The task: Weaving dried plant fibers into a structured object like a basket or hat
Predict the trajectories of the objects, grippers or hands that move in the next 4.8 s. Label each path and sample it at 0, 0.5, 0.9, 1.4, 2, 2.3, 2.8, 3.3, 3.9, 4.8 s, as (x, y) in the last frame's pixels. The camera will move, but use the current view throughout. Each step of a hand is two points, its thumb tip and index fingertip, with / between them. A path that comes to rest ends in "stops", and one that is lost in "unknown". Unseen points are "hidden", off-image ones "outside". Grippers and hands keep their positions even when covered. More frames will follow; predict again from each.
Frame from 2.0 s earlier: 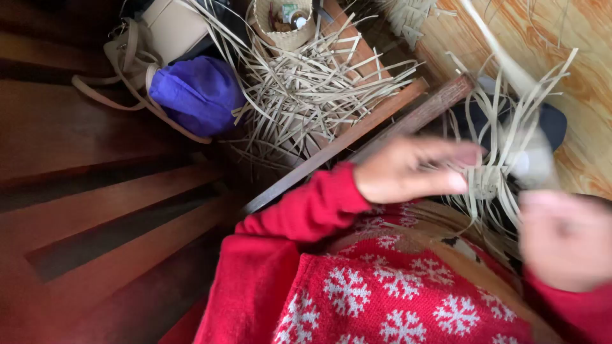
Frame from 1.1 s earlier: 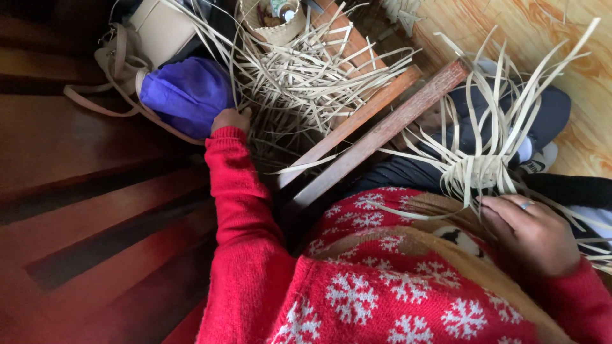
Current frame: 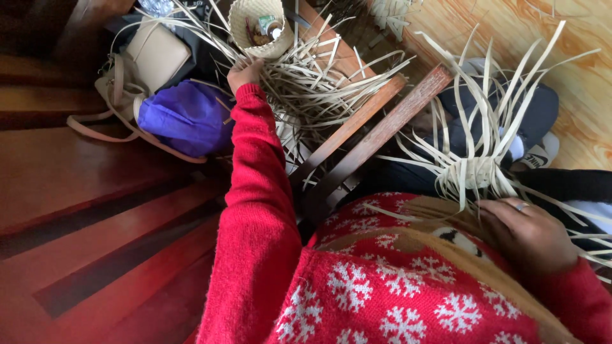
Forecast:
bundle of long fiber strips: (231, 53) (170, 89) (162, 144) (99, 190) (100, 97) (113, 118) stops
dried fiber strip: hidden hidden hidden hidden hidden hidden hidden (370, 53) (225, 14) (448, 57)
left hand: (262, 59)/(258, 57) (213, 75)/(215, 64) (220, 76)/(228, 67) (61, 13)/(53, 17) (115, 96)/(74, 75) (51, 80)/(45, 63) (69, 61)/(16, 48) (363, 59)/(362, 51) (232, 34)/(241, 39) (285, 63)/(295, 36)
right hand: (487, 220)/(482, 203) (497, 221)/(487, 205) (501, 222)/(492, 209) (500, 226)/(496, 216) (501, 219)/(496, 211) (503, 220)/(498, 211) (504, 222)/(500, 211) (506, 227)/(501, 215) (501, 224)/(494, 211) (517, 79)/(502, 91)

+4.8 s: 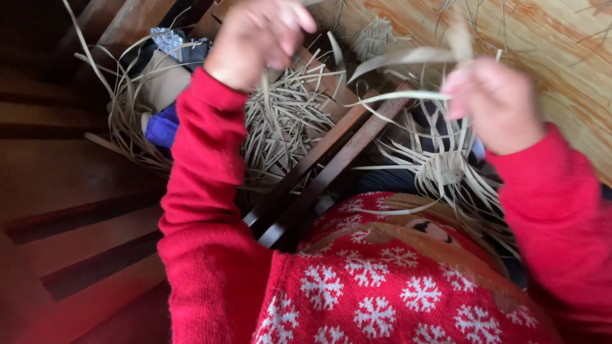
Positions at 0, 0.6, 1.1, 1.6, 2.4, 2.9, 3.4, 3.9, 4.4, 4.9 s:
dried fiber strip: (402, 62) (230, 39) (301, 83) (432, 64) (512, 188) (519, 113) (506, 149) (498, 152) (465, 144) (471, 169)
left hand: (276, 70)/(284, 49) outside outside (446, 57)/(452, 75) (70, 57)/(88, 46) (283, 112)/(269, 91) (457, 152)/(461, 148) (472, 159)/(467, 162) (444, 137)/(439, 139) (486, 151)/(506, 145)
right hand: (458, 80)/(448, 89) (543, 70)/(514, 94) (450, 93)/(436, 106) (459, 42)/(459, 26) outside (547, 137)/(525, 135) (525, 147)/(522, 152) (528, 149)/(532, 155) (485, 159)/(476, 149) (495, 156)/(487, 163)

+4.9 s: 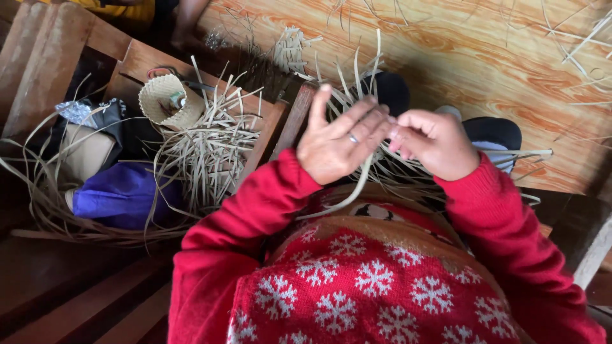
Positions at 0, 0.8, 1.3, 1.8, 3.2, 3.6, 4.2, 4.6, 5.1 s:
partly woven fiber basket: (375, 155) (375, 155) (375, 155) (375, 155) (375, 155) (375, 155) (361, 153) stops
dried fiber strip: (375, 148) (333, 135) (317, 119) (395, 112) (337, 119) (337, 131) (357, 137) (351, 138) (357, 137)
left hand: (375, 130)/(387, 120) (314, 73)/(330, 77) (263, 50)/(276, 53) (386, 121)/(394, 119) (285, 112)/(285, 115) (305, 115)/(310, 113) (346, 145)/(344, 140) (346, 144)/(351, 142) (355, 142)/(359, 135)
right hand: (394, 129)/(391, 137) (363, 176)/(360, 176) (376, 167)/(366, 162) (395, 127)/(402, 117) (385, 127)/(385, 130) (373, 127)/(371, 131) (366, 137)/(367, 130) (363, 139)/(364, 133) (368, 138)/(370, 134)

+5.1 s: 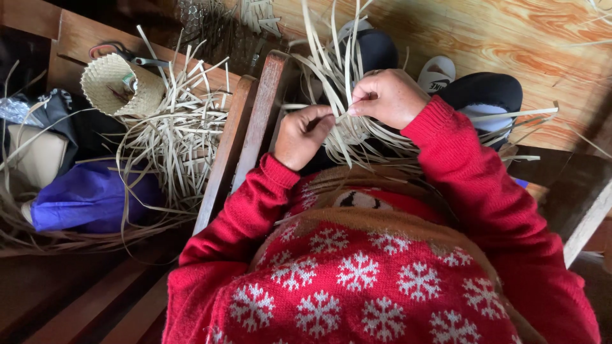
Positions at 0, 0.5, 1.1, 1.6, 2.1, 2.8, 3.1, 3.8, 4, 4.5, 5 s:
dried fiber strip: (338, 113) (337, 108) (346, 102) (346, 112) (349, 114) (358, 95) (354, 92) (356, 99) (353, 100) (349, 116) (361, 112)
left hand: (337, 119)/(340, 111) (334, 119)/(332, 117) (340, 123)/(344, 115) (338, 118)/(343, 111) (336, 117)/(341, 113) (347, 114)/(346, 117) (349, 115)/(348, 116) (350, 118)/(349, 113) (354, 123)/(353, 119) (346, 119)/(347, 117) (344, 118)/(345, 119)
right hand: (351, 113)/(354, 108) (345, 98)/(361, 92) (345, 123)/(353, 125) (351, 110)/(351, 116) (348, 133)/(354, 132) (361, 108)/(361, 103) (347, 106)/(354, 106) (352, 114)/(363, 118) (352, 108)/(360, 111) (349, 137)/(357, 132) (358, 125)/(362, 124)

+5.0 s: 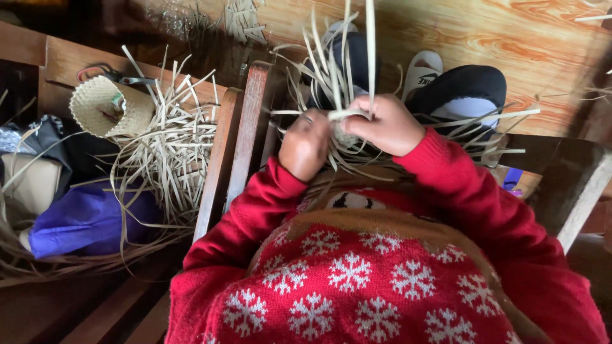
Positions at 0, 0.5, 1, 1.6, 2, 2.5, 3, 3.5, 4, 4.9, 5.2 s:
partly woven fiber basket: (344, 137) (345, 135) (337, 143) (331, 137) stops
dried fiber strip: (346, 114) (346, 112) (349, 131) hidden hidden hidden hidden hidden hidden hidden hidden
dried fiber strip: hidden hidden hidden hidden hidden hidden (93, 114) (260, 82) (123, 35) (351, 10) (295, 117)
left hand: (330, 121)/(331, 121) (335, 122)/(327, 135) (333, 125)/(331, 122) (334, 107)/(331, 107) (308, 111)/(306, 91) (103, 180)/(107, 184) (103, 152)/(96, 148) (252, 92)/(258, 83) (42, 34)/(46, 25) (151, 78)/(143, 50) (272, 106)/(318, 79)
right hand: (344, 127)/(349, 125) (359, 121)/(359, 104) (344, 158)/(344, 148) (331, 171)/(327, 163) (357, 162)/(349, 157) (397, 111)/(393, 113) (375, 150)/(355, 141) (279, 73)/(262, 46) outside (419, 16)/(402, 18) (324, 114)/(309, 119)

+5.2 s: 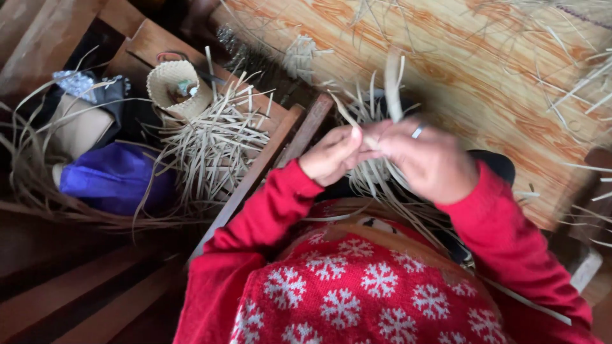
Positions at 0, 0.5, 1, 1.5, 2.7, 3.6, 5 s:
dried fiber strip: (368, 140) (326, 169) (320, 163) (354, 119) hidden hidden hidden
dried fiber strip: hidden hidden hidden hidden hidden (143, 154) (358, 90)
left hand: (361, 124)/(395, 118) (264, 73)/(278, 77) (210, 71)/(228, 73) (294, 118)/(283, 126) (189, 142)/(199, 142) (137, 138)/(136, 129) (292, 123)/(292, 120)
right hand: (391, 145)/(379, 145) (382, 229)/(371, 222) (419, 227)/(408, 223) (397, 149)/(398, 146) (414, 204)/(405, 198) (437, 204)/(429, 198) unknown

